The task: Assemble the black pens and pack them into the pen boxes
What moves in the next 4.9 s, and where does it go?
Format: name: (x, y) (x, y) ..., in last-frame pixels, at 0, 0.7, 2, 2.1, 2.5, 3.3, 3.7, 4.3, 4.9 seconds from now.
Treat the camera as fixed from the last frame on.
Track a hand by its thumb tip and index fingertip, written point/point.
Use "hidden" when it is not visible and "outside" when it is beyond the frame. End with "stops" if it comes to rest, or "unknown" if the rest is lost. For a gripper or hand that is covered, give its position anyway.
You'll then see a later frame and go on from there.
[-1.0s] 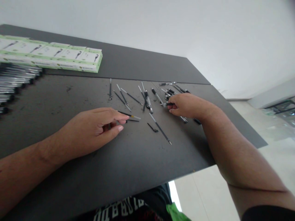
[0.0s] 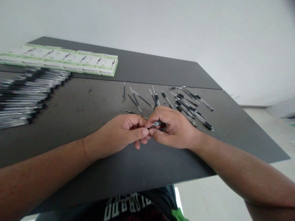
clear pen with black grip: (161, 125) (159, 119) (158, 126) (158, 125) (153, 124) (150, 124) (151, 123) (150, 125) (153, 123)
left hand: (152, 132)/(147, 138) (139, 122)/(138, 124) (141, 126)/(141, 128) (140, 127)/(141, 127) (139, 125)/(140, 126) (136, 126)/(136, 126) (137, 127)/(136, 126) (137, 126)/(137, 125) (132, 124)/(132, 124)
right hand: (151, 130)/(149, 129) (160, 120)/(151, 119) (154, 129)/(150, 124) (156, 128)/(152, 126) (153, 125)/(150, 123) (153, 126)/(152, 125) (153, 127)/(152, 124) (151, 128)/(150, 128) (157, 124)/(152, 123)

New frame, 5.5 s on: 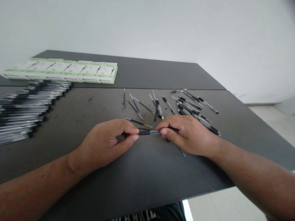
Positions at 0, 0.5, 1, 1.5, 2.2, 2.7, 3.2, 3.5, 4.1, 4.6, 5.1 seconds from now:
clear pen with black grip: (156, 132) (156, 131) (156, 132) (157, 135) (156, 134) (156, 135) (156, 135) (155, 135) (156, 136) (208, 85) (209, 100)
left hand: (134, 135)/(135, 136) (133, 135)/(136, 135) (132, 136)/(135, 137) (134, 136)/(136, 138) (131, 136)/(134, 138) (131, 136)/(135, 138) (133, 136)/(135, 138) (133, 136)/(135, 137) (135, 137)/(137, 135) (133, 137)/(137, 123) (135, 138)/(138, 129)
right hand: (160, 132)/(157, 133) (161, 133)/(159, 133) (161, 134)/(158, 132) (160, 136)/(159, 137) (160, 136)/(157, 135) (160, 135)/(156, 137) (158, 137)/(155, 138) (158, 138)/(154, 139) (158, 140)/(155, 141) (210, 88)/(208, 88) (209, 101)/(208, 103)

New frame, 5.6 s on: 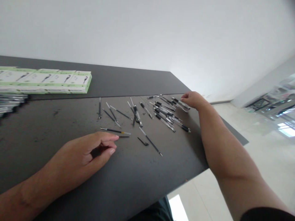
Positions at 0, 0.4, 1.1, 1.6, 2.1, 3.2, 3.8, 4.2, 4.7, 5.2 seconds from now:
clear pen with black grip: (180, 106) (180, 107) (176, 96) (166, 98) (175, 98) (180, 99) (177, 100) (157, 113) (141, 136) (140, 134)
left hand: (113, 147)/(115, 141) (111, 150)/(115, 140) (113, 150)/(116, 140) (115, 151)/(116, 142) (113, 150)/(117, 141) (112, 149)/(116, 144) (113, 151)/(117, 144) (114, 142)/(116, 134) (114, 141)/(114, 141) (111, 136)/(110, 139)
right hand: (182, 100)/(181, 101) (180, 107)/(176, 105) (173, 99)/(170, 97) (164, 102)/(158, 94) (173, 101)/(170, 99) (176, 101)/(177, 102) (175, 103)/(176, 104) (155, 115)/(155, 116) (144, 138)/(142, 137) (143, 136)/(140, 134)

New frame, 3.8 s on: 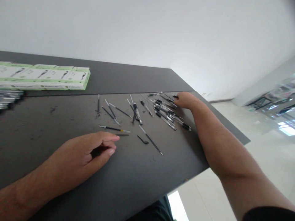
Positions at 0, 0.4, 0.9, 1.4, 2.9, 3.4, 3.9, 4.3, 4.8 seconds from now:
clear pen with black grip: (178, 98) (161, 110) (147, 132) (146, 130) (143, 122) (137, 134) (131, 135) (128, 129) (126, 132)
thin pen ink refill: hidden hidden (123, 137) (121, 134) (116, 126) (120, 137) hidden hidden hidden
left hand: (112, 149)/(116, 142) (113, 141)/(115, 132) (113, 139)/(113, 139) (110, 134)/(109, 137) (105, 129)/(102, 132) (114, 144)/(120, 136) (108, 140)/(111, 141) (104, 135)/(106, 136) (104, 137)/(106, 139)
right hand: (176, 101)/(177, 102) (156, 113)/(156, 114) (144, 136)/(142, 135) (143, 134)/(140, 133) (145, 123)/(139, 124) (136, 137)/(125, 136) (131, 136)/(121, 135) (123, 131)/(118, 124) (129, 132)/(126, 132)

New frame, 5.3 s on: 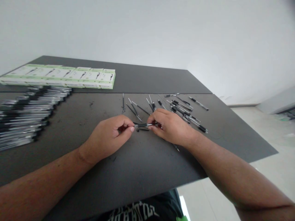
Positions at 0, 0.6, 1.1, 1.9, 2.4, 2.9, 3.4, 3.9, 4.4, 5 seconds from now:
right hand: (151, 126)/(149, 126) (150, 127)/(148, 126) (150, 128)/(148, 127) (149, 127)/(148, 130) (149, 130)/(148, 127) (148, 128)/(148, 129) (148, 129)/(147, 127) (148, 130)/(147, 129) (148, 129)/(148, 131) (149, 131)/(149, 132)

